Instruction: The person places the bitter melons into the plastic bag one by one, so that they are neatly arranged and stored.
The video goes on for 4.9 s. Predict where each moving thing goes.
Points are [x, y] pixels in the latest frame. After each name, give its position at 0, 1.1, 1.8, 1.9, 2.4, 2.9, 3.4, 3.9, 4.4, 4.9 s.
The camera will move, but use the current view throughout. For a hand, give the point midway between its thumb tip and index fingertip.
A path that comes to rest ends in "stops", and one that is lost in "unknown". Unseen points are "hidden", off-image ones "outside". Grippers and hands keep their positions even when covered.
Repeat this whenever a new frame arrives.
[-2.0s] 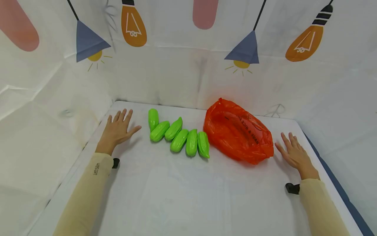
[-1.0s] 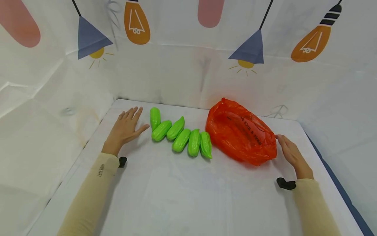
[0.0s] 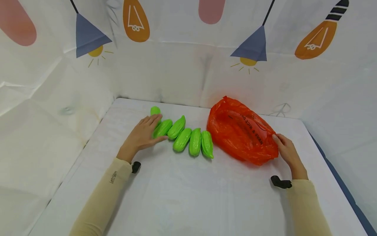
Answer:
left hand: [163, 127] [172, 140] [171, 140] [172, 139] [172, 138] [176, 133] [179, 132] [178, 132] [179, 128] [183, 127]

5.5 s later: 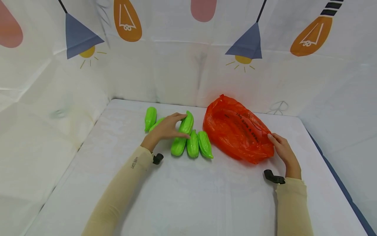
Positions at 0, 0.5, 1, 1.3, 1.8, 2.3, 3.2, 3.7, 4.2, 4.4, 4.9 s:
green bitter melon: [186, 125] [194, 126] [204, 125] [208, 123] [223, 125] [230, 128] stops
left hand: [189, 127] [198, 129] [208, 127] [212, 124] [228, 127] [235, 130] [238, 132] [239, 134] [237, 135] [236, 135] [233, 132]

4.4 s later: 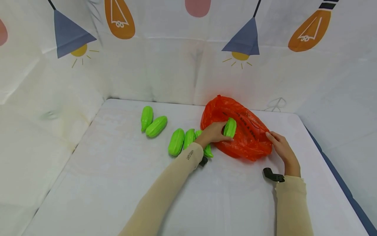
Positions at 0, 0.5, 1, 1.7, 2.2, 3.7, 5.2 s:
left hand: [234, 134] [231, 130] [233, 129] [221, 129] [209, 133] [178, 140] [179, 136]

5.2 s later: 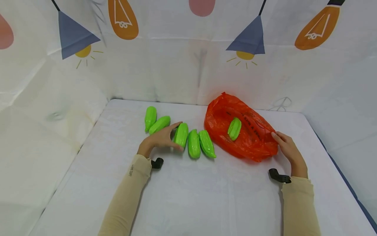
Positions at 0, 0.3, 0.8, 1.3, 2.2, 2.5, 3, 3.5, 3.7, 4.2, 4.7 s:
green bitter melon: [181, 136] [189, 134] [199, 134] [218, 130] [240, 130] [244, 133] stops
left hand: [183, 136] [190, 133] [202, 133] [222, 129] [245, 130] [249, 133] [249, 133] [252, 134] [252, 134] [249, 134] [246, 132]

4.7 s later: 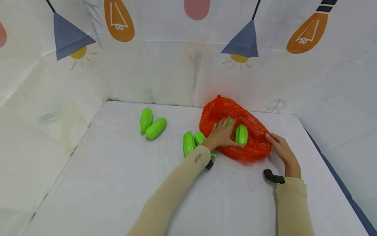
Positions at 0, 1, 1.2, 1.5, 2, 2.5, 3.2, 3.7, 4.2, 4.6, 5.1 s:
green bitter melon: [189, 144] [189, 144] [189, 144] [189, 144] [189, 144] [179, 143] [163, 143] [164, 141] [163, 135] [165, 133] [180, 133]
green bitter melon: [156, 128] [156, 128] [156, 128] [156, 128] [156, 128] [156, 128] [150, 128] [146, 128] [141, 127] [136, 127] [136, 127]
green bitter melon: [146, 120] [146, 120] [146, 120] [146, 120] [146, 120] [146, 120] [143, 120] [141, 119] [136, 115] stops
left hand: [241, 133] [235, 134] [231, 136] [224, 138] [216, 139] [199, 135] [172, 136] [172, 136] [168, 131] [168, 132] [183, 133]

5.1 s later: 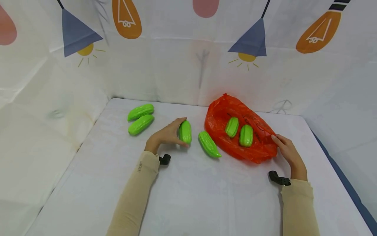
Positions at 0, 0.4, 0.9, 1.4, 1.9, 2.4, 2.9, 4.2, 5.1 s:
green bitter melon: [185, 132] [198, 134] [207, 129] [224, 122] [229, 121] [225, 125] stops
left hand: [188, 132] [201, 134] [210, 129] [228, 121] [233, 120] [228, 124] [226, 128] [213, 134] [200, 139]

